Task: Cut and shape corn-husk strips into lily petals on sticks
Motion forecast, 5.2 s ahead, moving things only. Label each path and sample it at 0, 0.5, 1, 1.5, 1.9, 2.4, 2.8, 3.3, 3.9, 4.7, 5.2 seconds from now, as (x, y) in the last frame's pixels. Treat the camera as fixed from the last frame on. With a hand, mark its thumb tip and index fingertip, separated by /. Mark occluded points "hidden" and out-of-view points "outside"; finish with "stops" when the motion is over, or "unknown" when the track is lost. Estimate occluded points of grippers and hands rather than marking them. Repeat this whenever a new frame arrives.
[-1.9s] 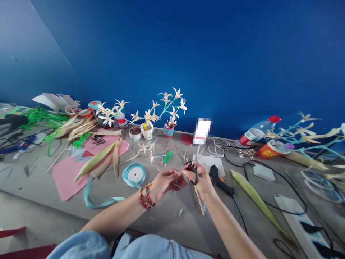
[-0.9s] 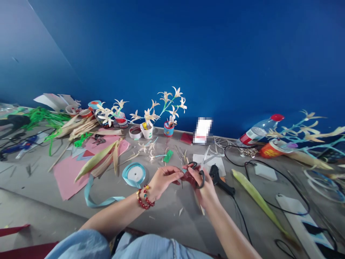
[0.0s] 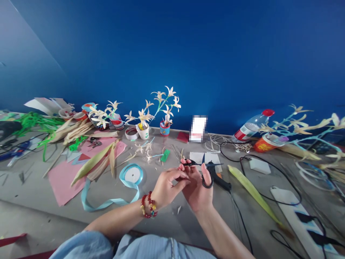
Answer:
black-handled scissors: (205, 168) (204, 172) (198, 179) (188, 193) (188, 192) (185, 197) (181, 201) (185, 198) (187, 196) stops
thin wire pieces: (186, 178) (184, 180) (180, 181) (178, 182) (178, 185) (175, 190) (172, 196) (168, 189) (173, 160) (174, 164) (174, 164)
left hand: (189, 181)/(191, 182) (188, 180)/(186, 183) (181, 182)/(183, 183) (177, 188)/(181, 183) (177, 190)/(181, 187) (176, 194)/(178, 191) (171, 198)/(173, 196) (167, 192)/(167, 192) (173, 162)/(174, 162) (161, 164)/(163, 165) (167, 162)/(167, 164)
right hand: (202, 162)/(190, 163) (189, 174)/(193, 171) (186, 181)/(188, 182) (181, 195)/(186, 201) (179, 194)/(186, 202) (176, 196)/(187, 209) (173, 201)/(184, 216) (177, 199)/(187, 207) (178, 195)/(193, 204) (181, 199)/(191, 207) (182, 196)/(190, 205)

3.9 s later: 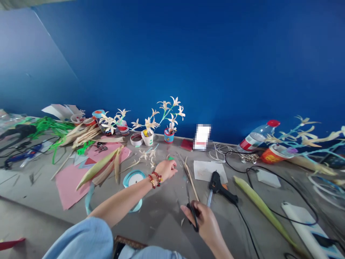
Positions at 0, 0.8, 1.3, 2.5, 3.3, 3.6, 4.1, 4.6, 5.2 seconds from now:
black-handled scissors: (191, 207) (194, 210) (194, 208) (204, 203) (236, 238) (229, 241) (232, 239) (229, 235) (223, 228)
left hand: (177, 171)/(177, 171) (165, 171)/(167, 172) (170, 169)/(171, 172) (97, 211)/(105, 205) (141, 198)/(145, 201) (145, 199)/(149, 201) (144, 199)/(148, 201) (143, 199)/(147, 201) (179, 215)/(185, 204)
right hand: (182, 205)/(197, 216) (185, 210)/(195, 219) (185, 206)/(194, 217) (193, 205)/(201, 214) (230, 240)/(246, 251) (220, 237)/(234, 243) (225, 236)/(238, 250) (224, 239)/(234, 245) (159, 223)/(155, 195)

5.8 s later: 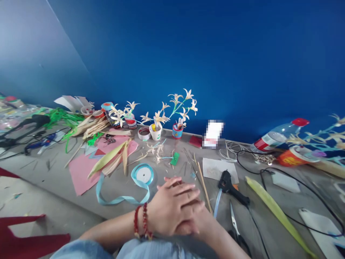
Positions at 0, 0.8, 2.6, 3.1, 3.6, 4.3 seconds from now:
left hand: (188, 216)/(199, 194) (161, 163)/(163, 167) unknown
right hand: (171, 209)/(165, 194) (175, 234)/(175, 224) (234, 185)/(232, 178) (218, 188)/(214, 185) (209, 191)/(206, 189) (205, 195)/(202, 196)

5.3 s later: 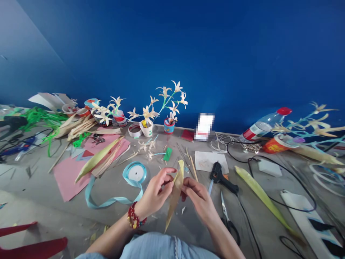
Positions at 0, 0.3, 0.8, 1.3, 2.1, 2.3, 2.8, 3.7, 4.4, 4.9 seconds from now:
narrow yellowish corn husk: (176, 191) (176, 187) (178, 185) (179, 186) (125, 170) (114, 166) stops
thin curved corn-husk strip: hidden hidden hidden hidden (213, 182) (204, 193) (197, 187) (180, 173) (186, 180) (197, 186)
left hand: (173, 183)/(177, 173) (172, 187)/(177, 181) (178, 185)/(175, 188) (177, 186)/(175, 190) unknown
right hand: (181, 185)/(183, 194) (181, 184)/(182, 193) (182, 185)/(184, 193) (184, 187)/(186, 193) (211, 179)/(214, 187) (206, 182)/(209, 191) (198, 183)/(200, 193) (196, 183)/(198, 190) (185, 187)/(184, 193) (190, 190)/(191, 200)

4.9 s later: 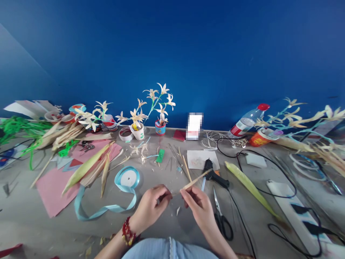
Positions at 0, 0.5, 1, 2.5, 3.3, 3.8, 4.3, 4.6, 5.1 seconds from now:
thin curved corn-husk strip: (189, 186) (166, 175) (164, 168) (177, 172) (186, 175) (191, 176) (178, 178) (179, 185) (190, 175)
long straight pale stick: (189, 176) (189, 176) (190, 182) (169, 182) (169, 185) (168, 186) (167, 190) (173, 190) (198, 190)
left hand: (168, 196)/(169, 203) (165, 184)/(168, 187) (165, 187)/(164, 193) (169, 191)/(170, 196) (172, 192)/(172, 196) (170, 192)/(172, 197) (169, 194)/(168, 200) (164, 189)/(161, 197) (161, 186)/(158, 192)
right hand: (182, 190)/(183, 200) (209, 200)/(209, 204) (192, 181)/(193, 185) (178, 185)/(180, 197) (176, 188)/(174, 202) (174, 190)/(173, 203) (175, 192)/(176, 209) (180, 192)/(181, 208) (207, 186)/(198, 199)

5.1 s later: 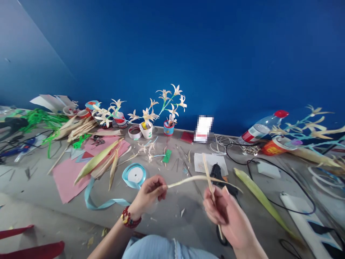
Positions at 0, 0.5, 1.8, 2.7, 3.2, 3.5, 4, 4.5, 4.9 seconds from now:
narrow yellowish corn husk: (113, 170) (113, 170) (113, 170) (114, 153) (107, 133) stops
thin curved corn-husk strip: (201, 178) (187, 178) (120, 169) stops
long straight pale stick: (212, 192) (177, 190) (190, 185) (187, 188) (185, 186) (188, 190) (193, 187) stops
wide beige corn husk: (103, 167) (103, 167) (103, 163) (93, 165) (128, 175) (160, 184) (174, 189) stops
left hand: (168, 186)/(165, 192) (174, 191)/(172, 196) (104, 166)/(105, 165) (83, 165)/(84, 164) unknown
right hand: (216, 190)/(206, 203) (182, 189)/(182, 207) (194, 194)/(195, 200) (189, 195)/(194, 204) (186, 194)/(191, 201) (178, 194)/(182, 199) (184, 191)/(186, 198) stops

